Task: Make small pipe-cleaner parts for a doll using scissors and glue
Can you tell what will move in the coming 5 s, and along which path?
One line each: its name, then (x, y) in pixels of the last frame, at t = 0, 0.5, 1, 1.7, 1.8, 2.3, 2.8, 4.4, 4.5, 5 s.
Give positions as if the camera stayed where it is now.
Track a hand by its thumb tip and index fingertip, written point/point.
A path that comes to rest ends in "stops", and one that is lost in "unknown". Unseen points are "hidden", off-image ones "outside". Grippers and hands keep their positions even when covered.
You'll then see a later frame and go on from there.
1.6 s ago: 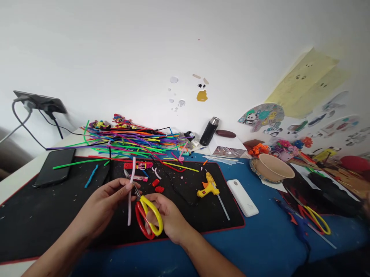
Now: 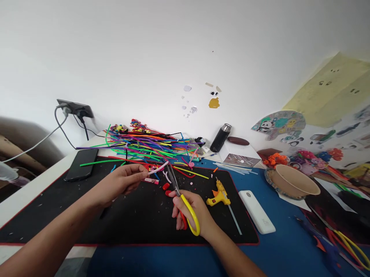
scissors with red and yellow handles: (181, 198) (181, 198) (182, 199) (182, 194) (180, 194) (176, 197) (188, 187) (182, 201) (181, 201) (190, 197)
pale pink pipe cleaner: (155, 171) (155, 174) (157, 174) (158, 170) (162, 166) (164, 161) (170, 163) (170, 166) (169, 168) (177, 164)
left hand: (152, 173)/(146, 180) (152, 175)/(148, 183) (153, 176)/(148, 183) (157, 175)/(152, 182) (161, 169)/(156, 174) (173, 157)/(167, 160) (165, 170)/(163, 178) (180, 160)/(174, 165) (180, 163)/(175, 168) (178, 165)/(172, 174)
right hand: (174, 196)/(168, 196) (173, 198)/(169, 200) (173, 198)/(170, 202) (172, 194)/(171, 198) (169, 194)/(170, 197) (166, 200)/(166, 199) (178, 182)/(175, 187) (170, 201)/(168, 201) (170, 201)/(168, 200) (181, 194)/(176, 194)

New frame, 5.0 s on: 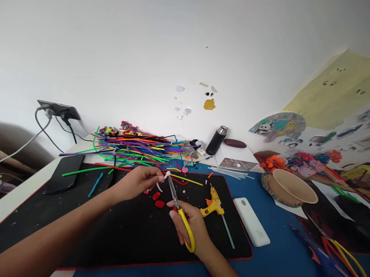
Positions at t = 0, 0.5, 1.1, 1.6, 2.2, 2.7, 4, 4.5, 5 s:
scissors with red and yellow handles: (180, 212) (167, 218) (177, 212) (172, 215) (176, 216) (174, 215) (172, 218) (170, 222) (165, 226)
pale pink pipe cleaner: (166, 175) (166, 175) (165, 176) (158, 178) (163, 178) (164, 178) (161, 181) (161, 189) (150, 191)
left hand: (166, 177)/(160, 187) (162, 181)/(156, 186) (165, 178)/(159, 185) (159, 180)/(152, 183) (168, 174)/(161, 180) (162, 180)/(161, 183) (160, 183)/(157, 187) (164, 185)/(154, 189) (166, 187)/(156, 185)
right hand: (169, 210)/(165, 207) (154, 221)/(155, 216) (166, 211)/(162, 209) (160, 215)/(159, 212) (166, 215)/(161, 212) (166, 213)/(160, 212) (162, 216)/(158, 215) (158, 221)/(156, 219) (154, 230)/(153, 223)

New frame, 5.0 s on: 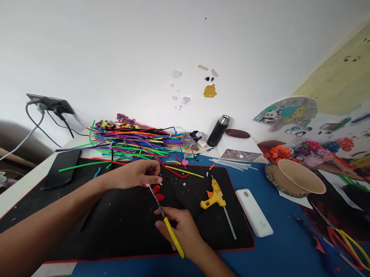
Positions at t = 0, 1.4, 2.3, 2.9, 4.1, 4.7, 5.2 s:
scissors with red and yellow handles: (165, 219) (173, 209) (174, 204) (173, 206) (173, 205) (170, 210) (169, 211)
pale pink pipe cleaner: (148, 185) (157, 175) (155, 176) (153, 180) (158, 172) (155, 175) (154, 175)
left hand: (164, 181)/(154, 179) (163, 175)/(154, 184) (156, 176)/(155, 179) (157, 180)/(151, 185) (159, 173)/(153, 179) (155, 179)/(158, 175) (155, 175)/(158, 175)
right hand: (153, 224)/(153, 216) (169, 209)/(166, 199) (174, 208)/(171, 195) (175, 211)/(171, 198) (167, 207)/(165, 202) (163, 214)/(156, 214) (161, 213)/(153, 213)

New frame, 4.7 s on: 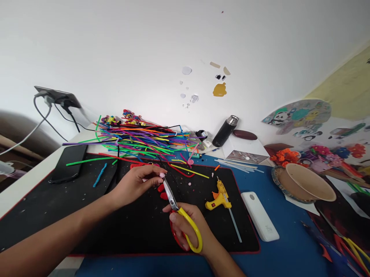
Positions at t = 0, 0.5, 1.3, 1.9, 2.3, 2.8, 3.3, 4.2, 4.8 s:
scissors with red and yellow handles: (177, 211) (176, 211) (174, 216) (170, 217) (171, 215) (175, 209) (176, 205) (171, 196) (166, 184)
pale pink pipe cleaner: (162, 175) (161, 174) (159, 177) (156, 180) (155, 178) (164, 171) (167, 169) (159, 163) (154, 154)
pink lighter: hidden hidden hidden hidden hidden (148, 182) (148, 172) (149, 169) (147, 164)
left hand: (163, 179)/(165, 175) (163, 174)/(165, 174) (161, 179)/(161, 180) (157, 182)/(158, 182) (153, 176)/(156, 172) (145, 182)/(148, 183) (147, 171)/(152, 176) (150, 161)/(150, 177) (148, 157)/(149, 171)
right hand: (171, 215)/(163, 213) (169, 213)/(159, 212) (164, 217)/(160, 214) (157, 222)/(158, 215) (159, 217)/(158, 212) (167, 208)/(162, 207) (167, 204)/(163, 203) (156, 196)/(160, 195) (152, 187)/(158, 184)

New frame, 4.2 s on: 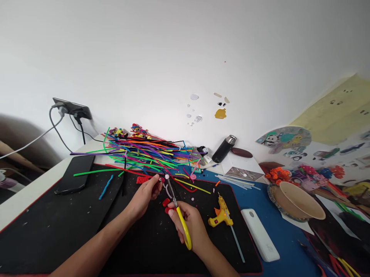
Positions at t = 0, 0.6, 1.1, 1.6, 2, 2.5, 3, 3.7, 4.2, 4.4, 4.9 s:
scissors with red and yellow handles: (178, 209) (173, 198) (170, 199) (169, 202) (170, 204) (171, 207) (171, 208) (170, 206) (173, 202) stops
pale pink pipe cleaner: (167, 176) (163, 168) (159, 170) (156, 173) (159, 173) (158, 175) (157, 175) (159, 173) (162, 170) (163, 171) (160, 173)
left hand: (161, 174)/(159, 190) (158, 170)/(157, 184) (157, 170)/(158, 184) (155, 169)/(156, 182) (156, 170)/(156, 183) (156, 170)/(156, 183) (156, 170)/(156, 183) (157, 171)/(158, 185) stops
right hand: (166, 209)/(166, 209) (162, 200)/(165, 198) (158, 203)/(161, 198) (158, 203)/(158, 204) (165, 201)/(158, 205) (172, 198)/(158, 208) (171, 198)/(157, 208) (166, 201)/(157, 206) (165, 203)/(167, 198) stops

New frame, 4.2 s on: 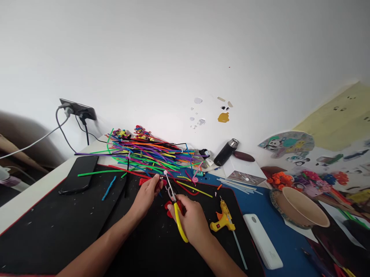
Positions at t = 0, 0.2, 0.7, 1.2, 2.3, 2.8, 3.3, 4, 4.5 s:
scissors with red and yellow handles: (176, 205) (176, 204) (174, 206) (173, 206) (172, 207) (175, 207) (177, 207) (186, 209) (188, 215)
pale pink pipe cleaner: (165, 172) (166, 173) (163, 176) (162, 176) (161, 177) (163, 177) (166, 177) (177, 177) (180, 181)
left hand: (161, 173)/(162, 188) (161, 173)/(160, 190) (161, 175)/(161, 189) (159, 174)/(161, 189) (160, 175)/(159, 190) (159, 176)/(160, 189) (157, 172)/(163, 181) (160, 177)/(162, 176) (164, 182)/(168, 179)
right hand: (168, 206)/(170, 201) (171, 206)/(171, 201) (169, 208)/(169, 201) (168, 210)/(169, 203) (165, 210)/(167, 205) (165, 208)/(164, 209) (169, 207)/(166, 208) (179, 207)/(174, 209) (181, 211)/(175, 212)

